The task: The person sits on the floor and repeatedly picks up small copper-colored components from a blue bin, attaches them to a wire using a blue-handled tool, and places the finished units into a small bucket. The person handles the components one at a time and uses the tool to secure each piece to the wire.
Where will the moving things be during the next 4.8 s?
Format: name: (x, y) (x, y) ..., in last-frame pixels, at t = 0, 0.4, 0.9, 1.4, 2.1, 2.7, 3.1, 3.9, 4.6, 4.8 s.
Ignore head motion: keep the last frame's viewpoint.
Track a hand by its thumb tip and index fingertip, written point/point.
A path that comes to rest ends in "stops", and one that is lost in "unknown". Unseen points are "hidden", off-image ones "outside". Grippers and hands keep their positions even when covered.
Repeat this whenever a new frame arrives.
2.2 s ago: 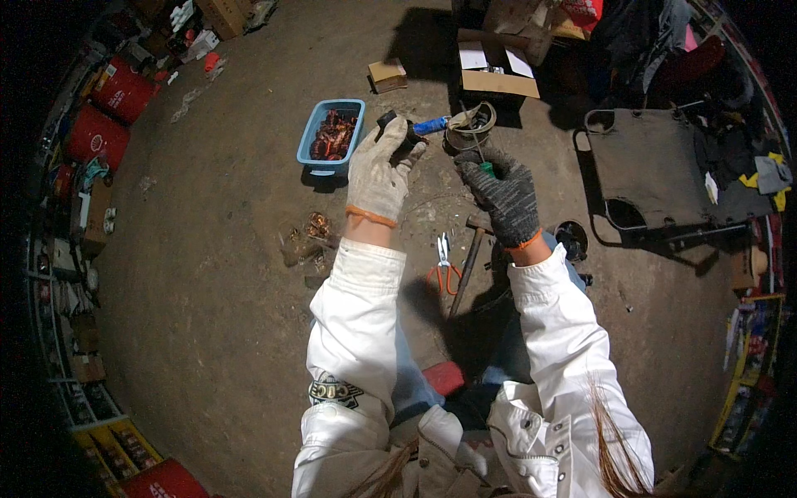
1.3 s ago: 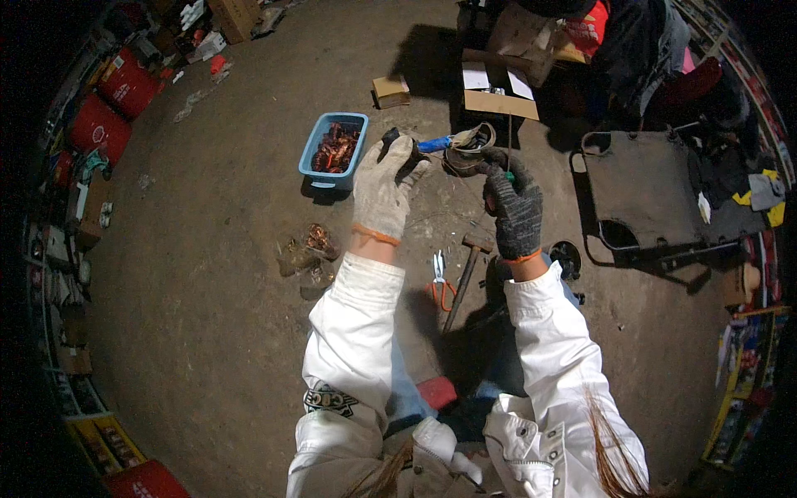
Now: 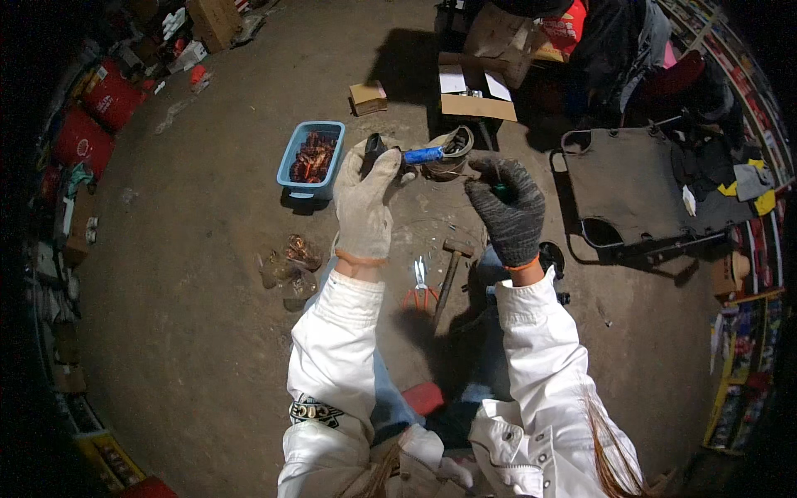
blue and black ignition coil: (408, 157) (409, 156) (394, 150) (399, 153) (407, 156) (333, 154) (344, 151) stops
green-handled screwdriver: (501, 190) (505, 197) (502, 188) (504, 188) (500, 188) (427, 251) hidden hidden (402, 297) (402, 297)
left hand: (389, 152)/(387, 143) (383, 152)/(384, 147) (366, 147)/(371, 140) (374, 155)/(379, 146) (382, 158)/(390, 153) (310, 154)/(312, 152) (324, 148)/(325, 146) stops
right hand: (468, 184)/(476, 163) (471, 186)/(480, 178) (478, 184)/(470, 172) (468, 185)/(471, 169) (470, 181)/(470, 176) (433, 261)/(428, 245) (408, 282)/(413, 273) (410, 289)/(410, 281) (398, 263)/(404, 256) (389, 238)/(396, 225)

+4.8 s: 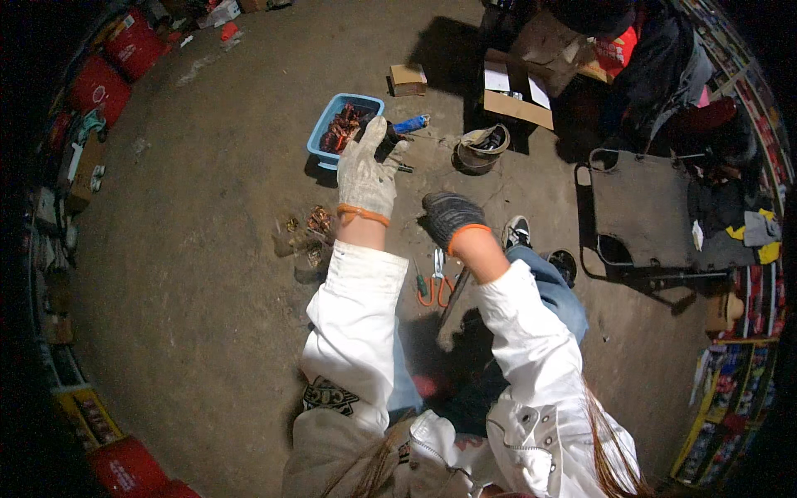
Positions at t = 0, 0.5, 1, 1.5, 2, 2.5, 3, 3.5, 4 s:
blue and black ignition coil: (398, 128) (409, 128) (431, 120) (444, 131) (444, 133) (434, 133) (454, 151) (460, 156) (442, 178)
left hand: (379, 123)/(373, 119) (388, 120)/(388, 117) (416, 131)/(410, 107) (417, 120)/(434, 112) (424, 120)/(434, 124) (413, 130)/(412, 119) (438, 131)/(441, 124) (453, 141)/(445, 134) (451, 142)/(440, 143)
right hand: (424, 224)/(431, 211) (397, 357)/(377, 316) (418, 244)/(417, 194) (436, 202)/(441, 178) (421, 195)/(430, 180) (465, 232)/(468, 222) (484, 178)/(476, 168) (494, 185)/(495, 173) (467, 209)/(462, 199)

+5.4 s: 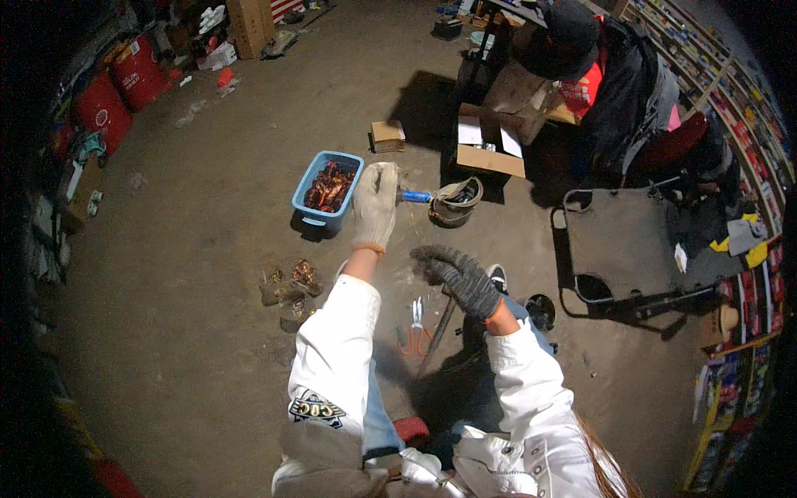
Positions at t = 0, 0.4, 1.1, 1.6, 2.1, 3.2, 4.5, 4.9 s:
blue and black ignition coil: (406, 195) (422, 205) (429, 210) (432, 234) (407, 220) (356, 204) (379, 211) (372, 205)
thin copper wire: hidden hidden hidden hidden (435, 243) (432, 249) (417, 230) (407, 238)
left hand: (391, 167)/(396, 175) (407, 172)/(417, 175) (414, 177)/(431, 172) (418, 181)/(438, 199) (391, 172)/(407, 195) (328, 168)/(350, 186) (360, 169)/(372, 191) (347, 171)/(366, 186)
right hand: (431, 266)/(417, 254) (472, 232)/(437, 226) (432, 263)/(425, 243) (432, 270)/(423, 259) (442, 264)/(440, 255) (478, 262)/(469, 249) (443, 262)/(444, 225) (443, 282)/(432, 281)

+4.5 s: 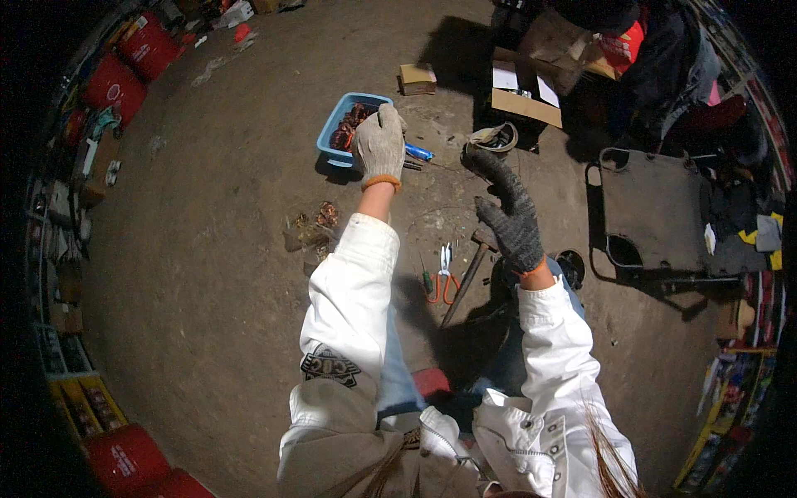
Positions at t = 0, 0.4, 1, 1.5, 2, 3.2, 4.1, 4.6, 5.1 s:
blue and black ignition coil: (408, 149) (402, 144) (358, 137) (360, 135) (419, 152) (362, 135) (432, 156) (391, 148) (370, 156)
thin copper wire: (450, 169) (439, 178) (424, 190) (436, 192) (447, 193) hidden hidden hidden (451, 194)
left hand: (388, 105)/(401, 128) (375, 108)/(395, 124) (323, 114)/(347, 116) (329, 105)/(353, 112) (405, 105)/(421, 122) (321, 112)/(344, 115) (428, 107)/(435, 129) (373, 109)/(390, 121) (355, 123)/(368, 140)
right hand: (477, 206)/(479, 165) (476, 227)/(464, 225) (487, 247)/(471, 249) (542, 183)/(530, 177) (460, 217)/(459, 206) (451, 285)/(438, 270) (461, 196)/(451, 186) (476, 224)/(471, 210) (496, 237)/(485, 230)

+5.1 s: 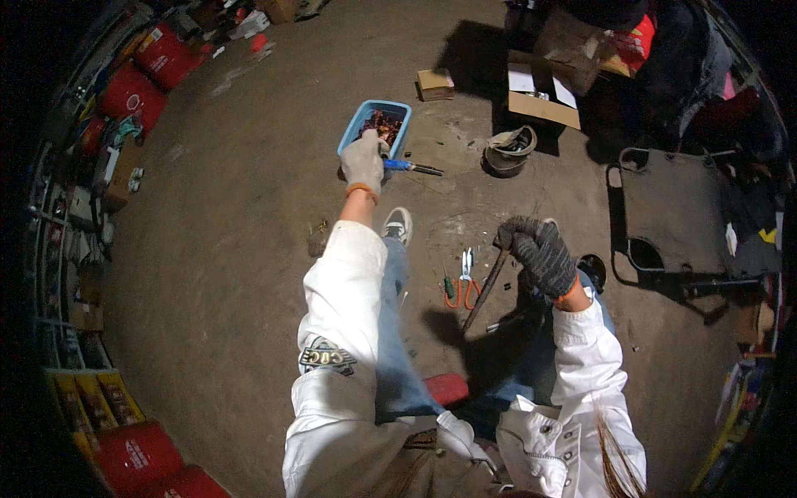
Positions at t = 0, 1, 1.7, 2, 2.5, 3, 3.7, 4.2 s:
blue and black ignition coil: (389, 163) (403, 174) (467, 175) (470, 190) (482, 192) (463, 171) (408, 144) (412, 137)
thin copper wire: (467, 199) (535, 184) hidden hidden hidden hidden hidden hidden
left hand: (372, 130)/(386, 147) (405, 134)/(397, 156) (473, 131)/(471, 154) (483, 146)/(473, 167) (502, 151)/(488, 171) (464, 125)/(471, 147) (383, 106)/(396, 118) (380, 94)/(400, 108)
right hand: (511, 242)/(502, 235) (572, 196)/(572, 180) (479, 212)/(470, 207) (480, 213)/(464, 209) (510, 197)/(508, 205) (499, 214)/(497, 200) (431, 254)/(417, 239) (447, 232)/(458, 204)

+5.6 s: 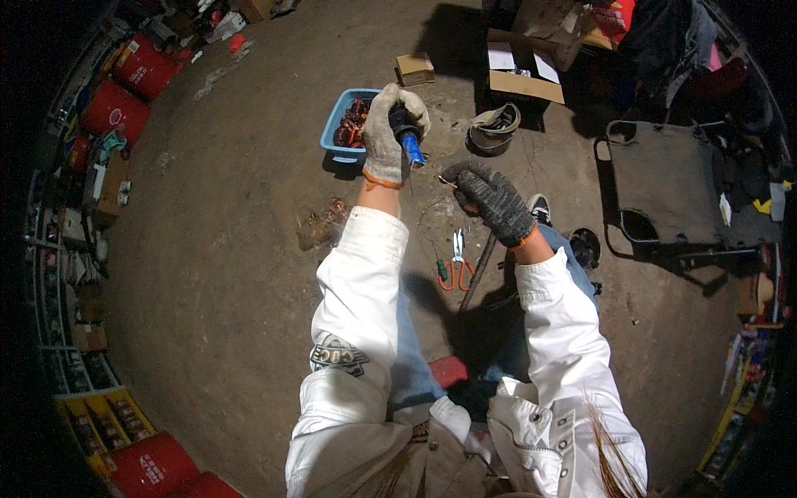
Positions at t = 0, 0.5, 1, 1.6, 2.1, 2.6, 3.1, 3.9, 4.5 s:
blue and black ignition coil: (408, 141) (416, 151) (388, 136) (354, 145) (352, 136) (367, 135) (361, 131) (370, 131) (396, 126)
thin copper wire: (443, 179) (442, 189) (432, 172) (440, 188) (432, 168) (448, 174) (457, 191) (460, 176) (445, 177)
left hand: (388, 87)/(409, 109) (406, 95)/(421, 121) (377, 94)/(388, 110) (337, 115)/(350, 125) (323, 96)/(341, 110) (348, 88)/(362, 107) (339, 88)/(352, 107) (347, 86)/(364, 103) (367, 83)/(391, 100)
right hand: (458, 201)/(444, 180) (449, 207)/(440, 200) (467, 211)/(462, 194) (516, 223)/(508, 221) (511, 210)/(498, 192) (489, 200)/(486, 191) (495, 193)/(489, 179) (490, 178)/(472, 170) (464, 184)/(449, 186)

